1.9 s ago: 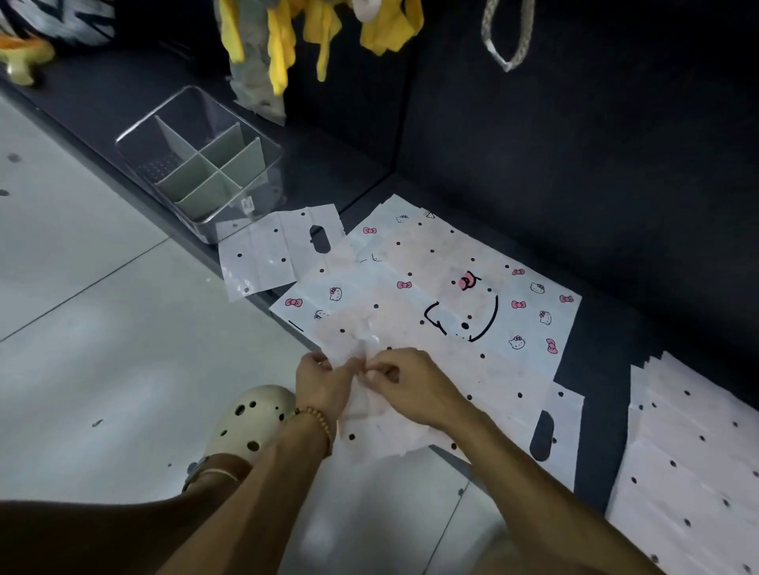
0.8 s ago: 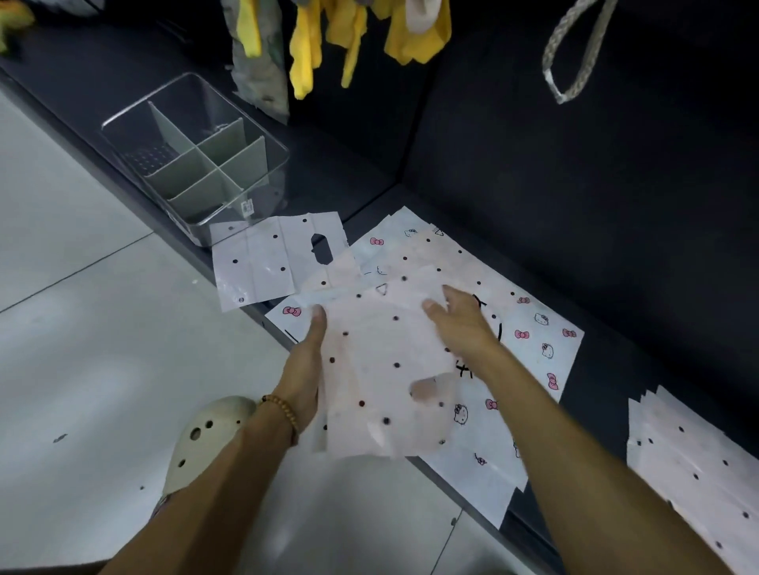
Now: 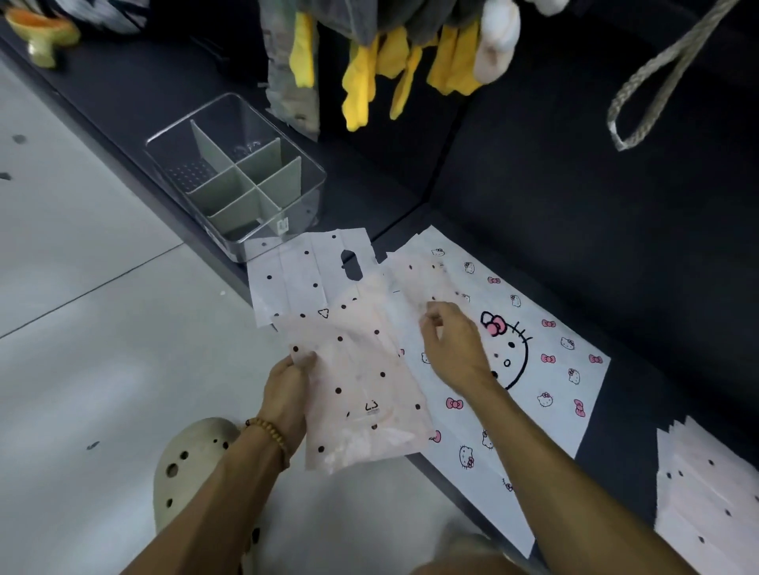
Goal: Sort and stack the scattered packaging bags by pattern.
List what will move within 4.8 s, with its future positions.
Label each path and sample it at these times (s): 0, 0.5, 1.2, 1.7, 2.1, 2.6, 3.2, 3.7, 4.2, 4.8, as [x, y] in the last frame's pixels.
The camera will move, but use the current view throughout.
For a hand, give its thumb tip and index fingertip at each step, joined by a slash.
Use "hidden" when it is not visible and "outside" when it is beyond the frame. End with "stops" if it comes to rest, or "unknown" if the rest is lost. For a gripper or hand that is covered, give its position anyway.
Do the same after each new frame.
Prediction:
stack of small pink dotted bags: [358, 379] [298, 381] [261, 344] [305, 332] [368, 321] [394, 265] [356, 260] stops
small pink dotted bag: [312, 269] [312, 269] [314, 300] [313, 326] [375, 319] [394, 264] hidden hidden hidden hidden
white Hello Kitty bags: [498, 362] [498, 362] [498, 362] [498, 362] [498, 362] [498, 362] [509, 411] [491, 453] [500, 449] outside
left hand: [314, 354]/[331, 350] [254, 384]/[259, 380] [220, 316]/[239, 326] [284, 320]/[292, 314] [348, 308]/[358, 307] [333, 256]/[330, 225] [367, 301]/[367, 278] [422, 394]/[417, 346] [410, 377]/[397, 348] [619, 508]/[617, 471]
right hand: [427, 318]/[420, 318] [352, 305]/[352, 280] [297, 290]/[318, 312] [405, 352]/[428, 317] [468, 317]/[447, 337] [426, 270]/[454, 245] [458, 293]/[468, 282] [489, 349]/[503, 349] [543, 355]/[535, 346] outside

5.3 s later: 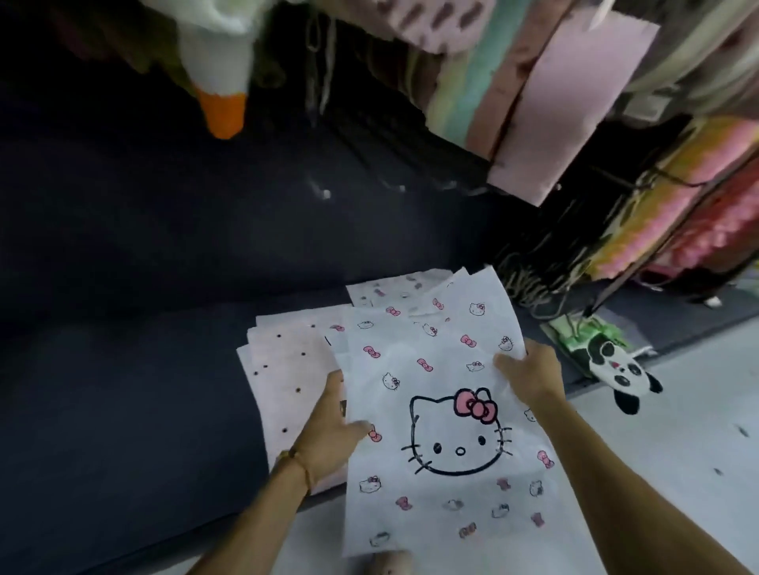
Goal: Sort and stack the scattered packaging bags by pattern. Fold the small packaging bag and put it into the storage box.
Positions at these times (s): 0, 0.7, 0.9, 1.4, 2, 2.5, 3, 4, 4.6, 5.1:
white Hello Kitty bags: [454, 429] [480, 362] [481, 363] [464, 367] [464, 367] [464, 367] [464, 367] [464, 367] hidden hidden
left hand: [369, 424]/[364, 378] [418, 376]/[421, 368] [417, 369]/[414, 372] [219, 418]/[227, 403] outside outside outside outside outside outside
right hand: [501, 360]/[501, 363] [437, 379]/[445, 352] [443, 370]/[448, 352] [314, 359]/[300, 359] outside outside outside outside outside outside

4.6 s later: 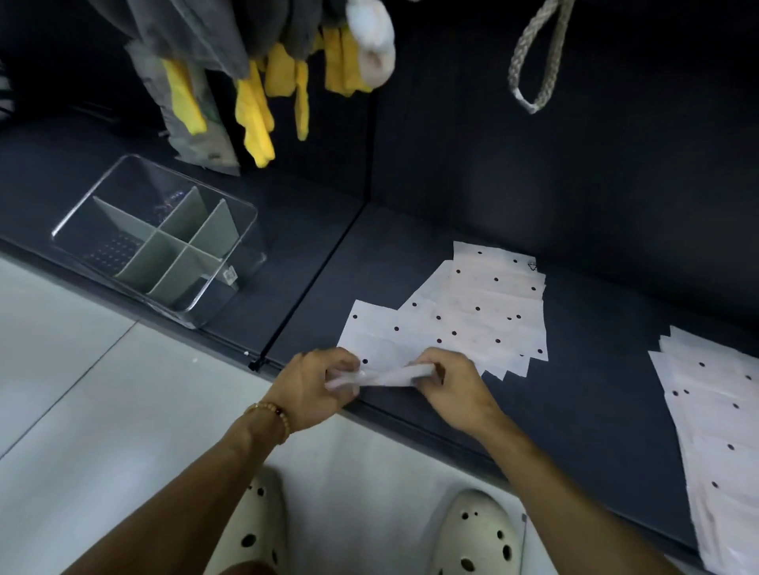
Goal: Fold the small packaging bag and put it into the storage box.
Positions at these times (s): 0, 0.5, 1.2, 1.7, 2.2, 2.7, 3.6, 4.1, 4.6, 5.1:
small pink dotted bag: [382, 352] [391, 359] [387, 368] [388, 367] [390, 355] [392, 366] [387, 361] stops
left hand: [356, 385]/[358, 368] [351, 363]/[350, 363] [340, 365]/[325, 343] [372, 386]/[376, 361] [373, 387]/[377, 357] [374, 386]/[382, 370] [354, 349]/[333, 361] [347, 339]/[326, 346] [340, 377]/[356, 347] [350, 366]/[360, 336]
right hand: [417, 380]/[408, 377] [435, 365]/[438, 363] [433, 359]/[439, 365] [434, 355]/[441, 365] [378, 384]/[382, 363] [443, 404]/[434, 387] [423, 358]/[430, 350] [430, 347]/[430, 348] [434, 342]/[433, 342] [404, 392]/[412, 345]

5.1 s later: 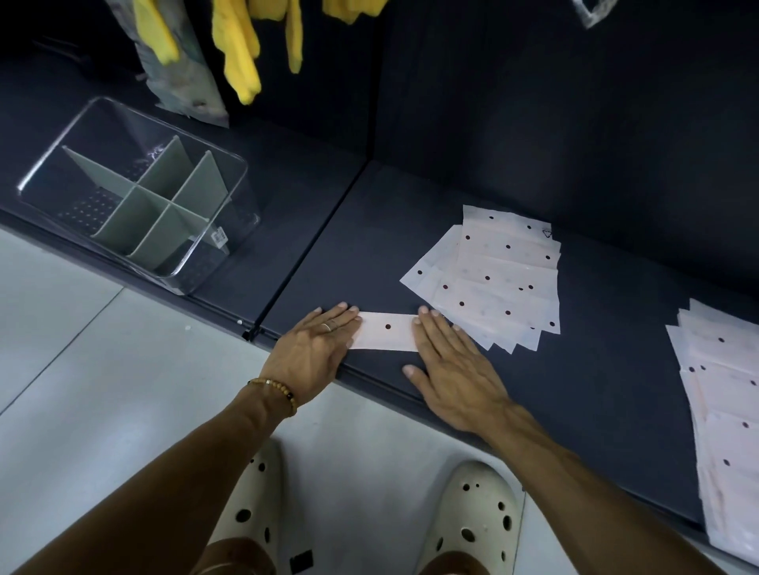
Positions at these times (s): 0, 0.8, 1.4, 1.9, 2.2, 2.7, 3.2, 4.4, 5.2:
small pink dotted bag: [387, 331] [386, 327] [379, 331] [385, 331] [386, 331] [388, 332] [389, 333] [284, 230] [259, 235]
clear divided storage box: [140, 194] [140, 194] [140, 194] [140, 194] [140, 194] [140, 194] [140, 194] [217, 216] [249, 222]
left hand: [351, 337]/[361, 306] [373, 358]/[372, 362] [366, 328]/[359, 332] [376, 331]/[374, 321] [377, 334]/[370, 323] [373, 331]/[384, 304] [381, 318]/[380, 309] [248, 270]/[262, 254] [251, 262]/[259, 256]
right hand: [407, 365]/[416, 316] [389, 365]/[382, 362] [394, 327]/[396, 335] [412, 312]/[412, 307] [396, 368]/[406, 325] [401, 368]/[407, 327] [398, 369]/[405, 324] [304, 238]/[294, 234] [257, 244]/[256, 253]

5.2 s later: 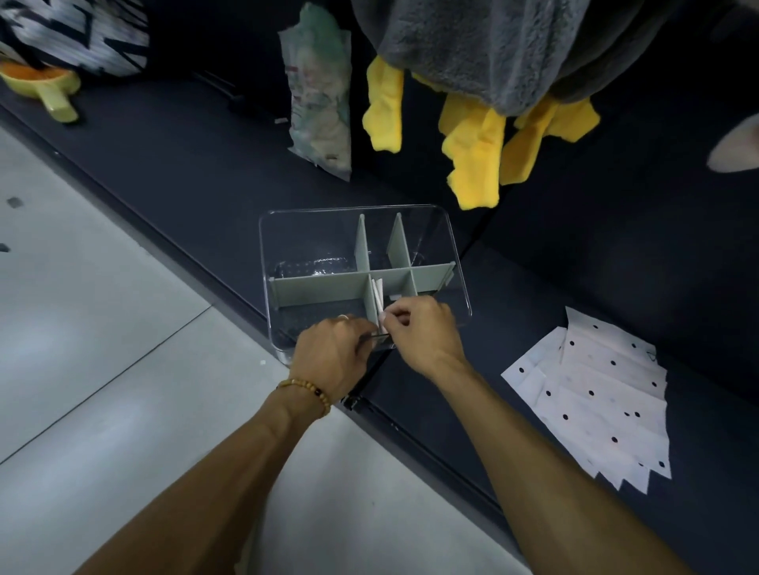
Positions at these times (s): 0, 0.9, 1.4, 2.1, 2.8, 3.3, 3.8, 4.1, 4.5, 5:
stack of small pink dotted bags: [596, 394] [596, 394] [613, 395] [603, 396] stops
small pink dotted bag: hidden hidden hidden [528, 457] [513, 451] [517, 452] [520, 445] [517, 453] stops
clear divided storage box: [362, 280] [340, 269] stops
left hand: [372, 329]/[378, 323] [583, 428]/[591, 390] [602, 413]/[605, 412] [503, 446]/[486, 442] [470, 437]/[460, 445] [487, 460]/[496, 429] [469, 475]/[484, 438] [487, 467]/[492, 426] [494, 484]/[493, 443] [477, 427]/[464, 435]
right hand: [382, 312]/[377, 320] [623, 450]/[623, 424] [651, 440]/[645, 424] [562, 477]/[574, 506] [563, 461]/[564, 473] [564, 464]/[565, 477] [497, 478]/[496, 452] [564, 519]/[559, 494] [567, 507]/[560, 504] [562, 471]/[566, 476]

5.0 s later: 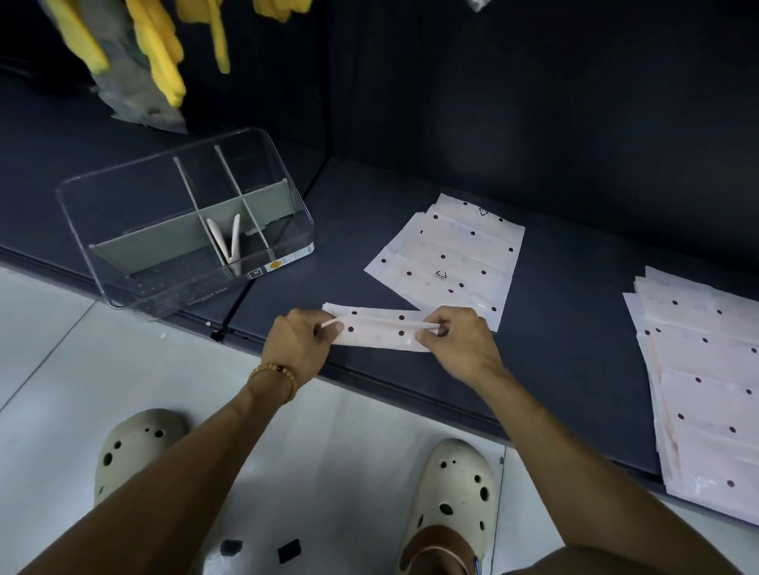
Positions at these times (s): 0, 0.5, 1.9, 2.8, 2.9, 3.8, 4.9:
small pink dotted bag: [379, 328] [377, 328] [367, 335] [364, 326] [366, 327] [385, 329] [372, 331]
left hand: [337, 320]/[332, 331] [337, 312]/[318, 321] [338, 398]/[332, 360] [356, 324]/[349, 339] [358, 325]/[346, 336] [371, 336]/[378, 316] [358, 313]/[360, 308]
right hand: [419, 332]/[421, 334] [424, 309]/[429, 316] [390, 374]/[393, 345] [381, 332]/[379, 336] [383, 327]/[381, 335] [383, 361]/[396, 316] [384, 357]/[395, 311]

